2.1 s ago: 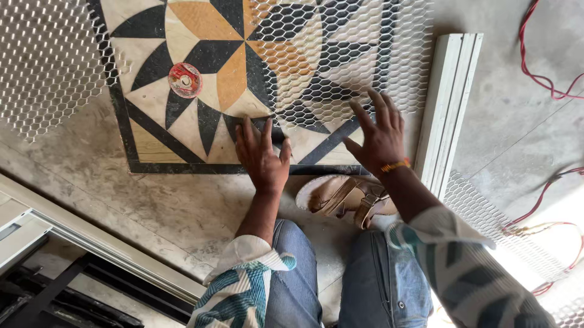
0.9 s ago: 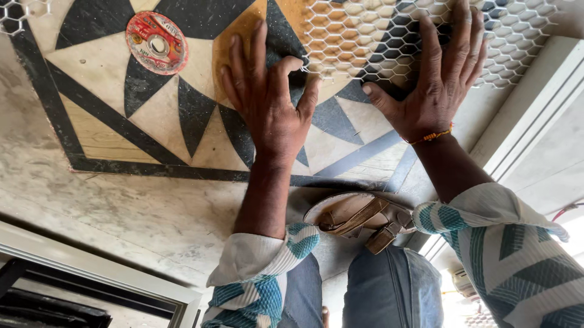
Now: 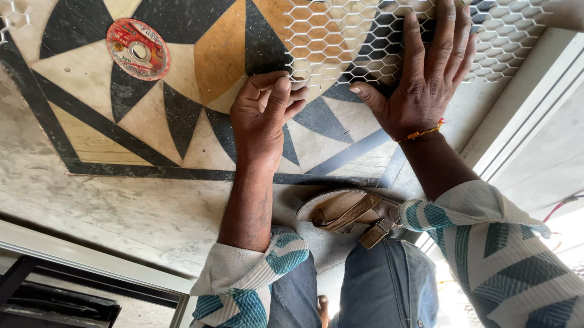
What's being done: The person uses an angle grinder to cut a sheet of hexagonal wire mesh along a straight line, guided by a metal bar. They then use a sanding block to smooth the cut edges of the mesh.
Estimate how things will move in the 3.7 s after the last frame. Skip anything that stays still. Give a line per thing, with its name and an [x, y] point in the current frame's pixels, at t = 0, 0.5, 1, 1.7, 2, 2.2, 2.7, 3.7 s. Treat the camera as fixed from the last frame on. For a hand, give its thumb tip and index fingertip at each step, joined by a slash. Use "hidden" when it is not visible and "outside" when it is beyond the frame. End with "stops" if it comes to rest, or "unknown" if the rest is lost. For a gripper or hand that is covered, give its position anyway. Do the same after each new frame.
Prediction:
brown leather sandal: [351, 214] [351, 214] [351, 214] [351, 214] [351, 214] [348, 211] [413, 98] outside
cut hexagonal wire mesh sheet: [401, 41] [406, 37] [424, 39] [543, 22] stops
left hand: [284, 83]/[288, 80] [286, 91]/[288, 87] [273, 83]/[278, 77] [317, 116]/[308, 103] [326, 104]/[321, 80] [332, 87]/[330, 54] [314, 80]/[307, 31] [396, 120]/[401, 36]
right hand: [352, 91]/[411, 18] [350, 91]/[411, 17] [369, 103]/[424, 34] [445, 206]/[445, 203] [371, 225]/[374, 204] [368, 234]/[367, 200] [393, 163]/[439, 133] [435, 59]/outside

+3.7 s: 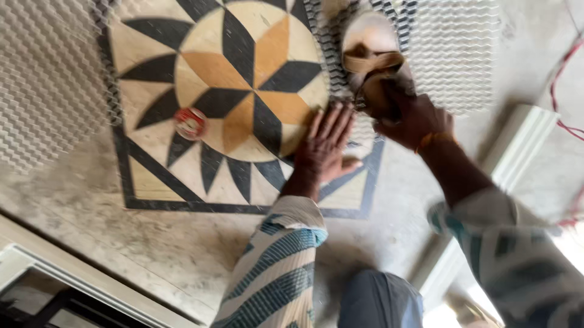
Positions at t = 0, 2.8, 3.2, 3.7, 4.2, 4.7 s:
brown leather sandal: [376, 66] hidden outside outside [489, 45] [512, 107]
left hand: [362, 162]/[352, 108] [366, 156]/[364, 111] [361, 155]/[360, 113] [356, 159]/[354, 119] [350, 157]/[348, 117] [349, 156]/[346, 115]
right hand: [372, 119]/[388, 73] outside outside [432, 71]/[465, 32] [441, 118]/[466, 95] [438, 164]/[468, 143]

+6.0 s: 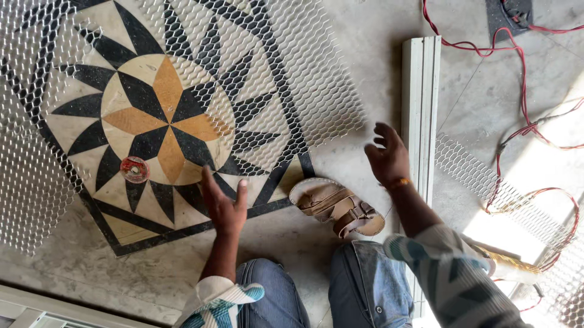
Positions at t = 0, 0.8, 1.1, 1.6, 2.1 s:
brown leather sandal: [337, 207] [337, 207] [337, 207] [320, 210] [319, 206]
cut hexagonal wire mesh sheet: [255, 77] [307, 59] [293, 75] stops
left hand: [245, 179]/[204, 164] [234, 147]/[255, 130] [205, 219]/[221, 209] [217, 218]/[228, 214] [217, 218]/[228, 216]
right hand: [363, 146]/[374, 122] [312, 199]/[314, 173] [317, 256]/[309, 238] [356, 224]/[357, 207] [352, 224]/[354, 205]

